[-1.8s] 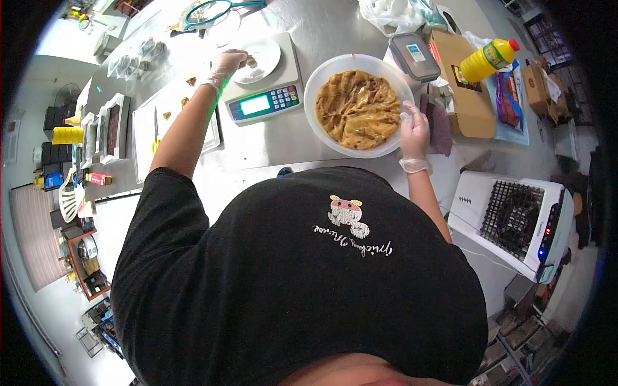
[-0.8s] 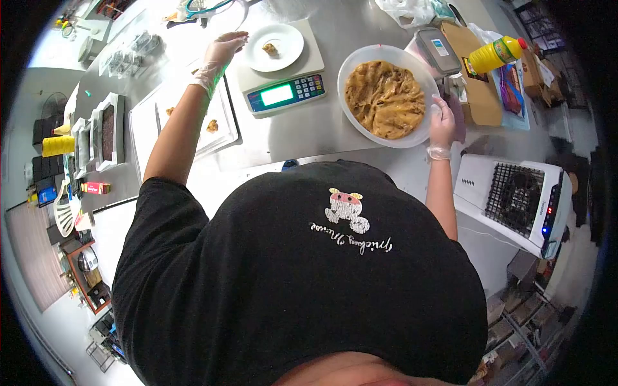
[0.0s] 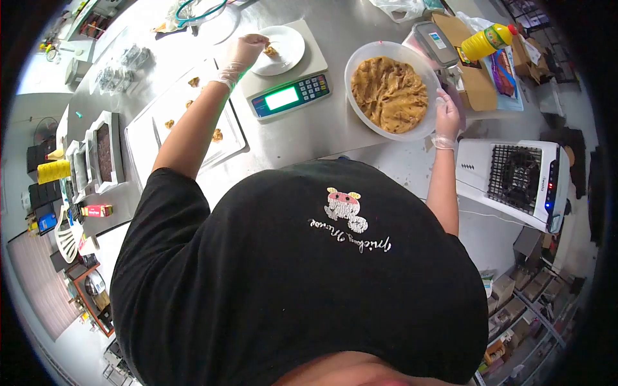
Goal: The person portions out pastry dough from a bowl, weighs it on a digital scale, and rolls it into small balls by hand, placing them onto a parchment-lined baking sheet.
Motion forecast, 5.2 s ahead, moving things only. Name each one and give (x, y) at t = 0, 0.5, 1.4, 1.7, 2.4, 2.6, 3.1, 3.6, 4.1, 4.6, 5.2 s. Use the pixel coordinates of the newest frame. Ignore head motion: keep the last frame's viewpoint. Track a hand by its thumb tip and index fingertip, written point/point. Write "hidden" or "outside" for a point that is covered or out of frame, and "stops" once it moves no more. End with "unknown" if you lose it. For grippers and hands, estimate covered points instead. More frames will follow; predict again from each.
small dough portion: (271, 51) (272, 52) (273, 52) (273, 52) (246, 46) (192, 73) (154, 90) (171, 101) stops
small dough portion: hidden hidden hidden hidden hidden hidden hidden hidden (386, 95) (346, 43) (275, 45)
left hand: (262, 45)/(266, 41) (267, 46)/(268, 44) (373, 102)/(371, 102) (370, 92)/(370, 89) (247, 40)/(253, 35) (180, 71)/(190, 62) (151, 86)/(157, 84) (380, 108)/(387, 95) (385, 99)/(390, 98) (352, 49)/(354, 42) (275, 44)/(275, 43)

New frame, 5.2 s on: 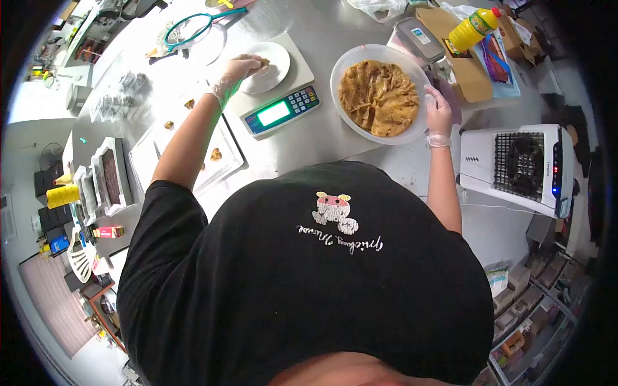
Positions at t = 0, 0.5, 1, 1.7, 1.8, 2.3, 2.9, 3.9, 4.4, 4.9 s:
small dough portion: hidden hidden hidden hidden hidden hidden hidden hidden (219, 75) (200, 122)
left hand: (260, 62)/(260, 60) (250, 61)/(251, 48) (239, 53)/(238, 41) (234, 55)/(237, 50) (232, 54)/(236, 49) (231, 57)/(234, 54) (228, 60)/(231, 53) (246, 65)/(247, 62) (215, 80)/(216, 67) (195, 129)/(199, 118)
right hand: (431, 99)/(427, 88) (431, 99)/(429, 89) (432, 99)/(428, 88) (432, 101)/(428, 89) (431, 102)/(428, 90) (430, 98)/(429, 88) (431, 100)/(428, 89) (432, 101)/(428, 89) (431, 95)/(431, 87) (281, 59)/(274, 51)

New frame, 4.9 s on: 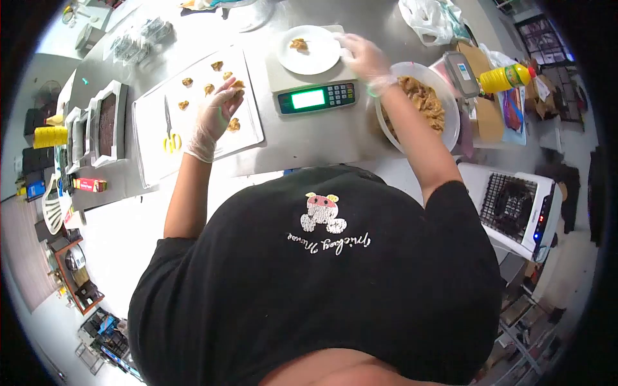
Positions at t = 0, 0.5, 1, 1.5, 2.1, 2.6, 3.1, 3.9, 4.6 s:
small dough portion: (298, 44) (298, 44) (195, 92) (185, 121) stops
small dough portion: (238, 85) (188, 129) (155, 156) (157, 166) (287, 52) (316, 50) stops
left hand: (229, 91)/(234, 80) (187, 135)/(190, 126) (154, 163)/(155, 152) (159, 169)/(161, 162) (279, 53)/(282, 50) (309, 37)/(311, 29) (309, 35)/(309, 30) (311, 43)/(311, 40) (311, 43)/(313, 40)
right hand: (343, 50)/(337, 39) (293, 43)/(293, 42) (188, 92)/(184, 95) (169, 110)/(161, 107) (404, 98)/(398, 79) (457, 130)/(454, 115) (451, 129)/(446, 111) (454, 136)/(451, 118) (451, 131)/(449, 116)

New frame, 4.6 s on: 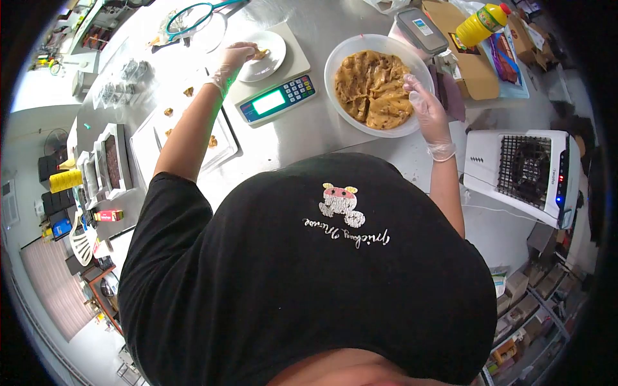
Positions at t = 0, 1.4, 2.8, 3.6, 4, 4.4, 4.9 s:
small dough portion: (260, 54) (260, 54) (260, 54) (260, 54) (260, 54) (260, 51) (220, 64)
left hand: (254, 50)/(258, 46) (246, 49)/(246, 44) (254, 51)/(255, 47) (367, 102)/(368, 102) (365, 105)/(369, 102) (267, 50)/(263, 44) (210, 67)/(217, 62)
right hand: (413, 95)/(408, 79) (415, 95)/(410, 79) (426, 103)/(420, 85) (425, 103)/(419, 88) (431, 103)/(426, 88) (430, 100)/(422, 84) (418, 87)/(409, 70)

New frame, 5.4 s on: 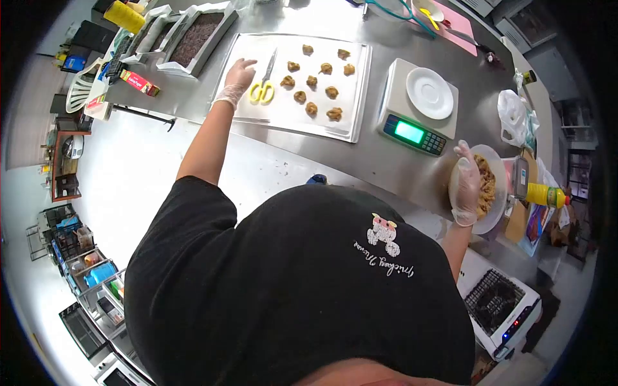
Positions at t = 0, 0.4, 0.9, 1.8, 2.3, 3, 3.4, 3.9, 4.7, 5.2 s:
small dough portion: hidden hidden hidden hidden (480, 194) (484, 130) (445, 92) (435, 99) stops
yellow-handled scissors: (265, 82) (270, 76) (269, 35) (293, 14) stops
left hand: (252, 68)/(253, 61) (272, 67)/(270, 64) (285, 26)/(286, 25) (466, 204)/(478, 198) (478, 192)/(477, 192) (482, 134)/(478, 125) (443, 92)/(441, 85) (426, 93)/(428, 89) (436, 83)/(434, 81) (438, 83)/(434, 82)
right hand: (464, 163)/(464, 146) (429, 147)/(432, 132) (446, 194)/(454, 179) (493, 227)/(503, 228) (493, 218)/(508, 215) (493, 217)/(506, 213) (492, 218)/(504, 212) stops

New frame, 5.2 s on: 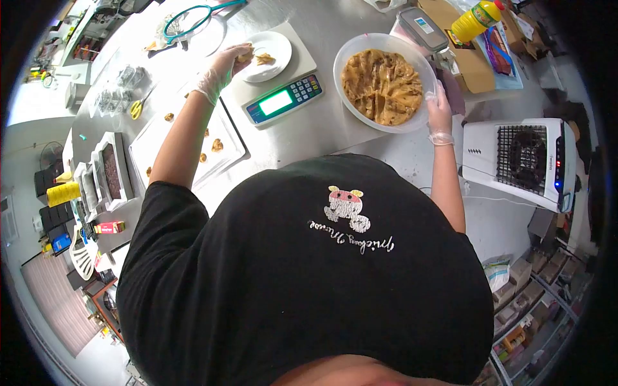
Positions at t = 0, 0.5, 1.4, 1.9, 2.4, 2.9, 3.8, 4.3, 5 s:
left hand: (247, 48)/(250, 47) (255, 53)/(256, 52) (238, 47)/(239, 39) (240, 47)/(242, 44) (244, 49)/(247, 45) (252, 51)/(252, 49) (246, 38)/(248, 27) (384, 81)/(386, 76) (273, 58)/(272, 50)
right hand: (430, 94)/(437, 81) (430, 94)/(436, 81) (430, 94)/(436, 81) (431, 96)/(436, 81) (429, 94)/(435, 81) (430, 95)/(436, 81) (430, 95)/(435, 81) (434, 92)/(445, 79) (367, 75)/(366, 72)

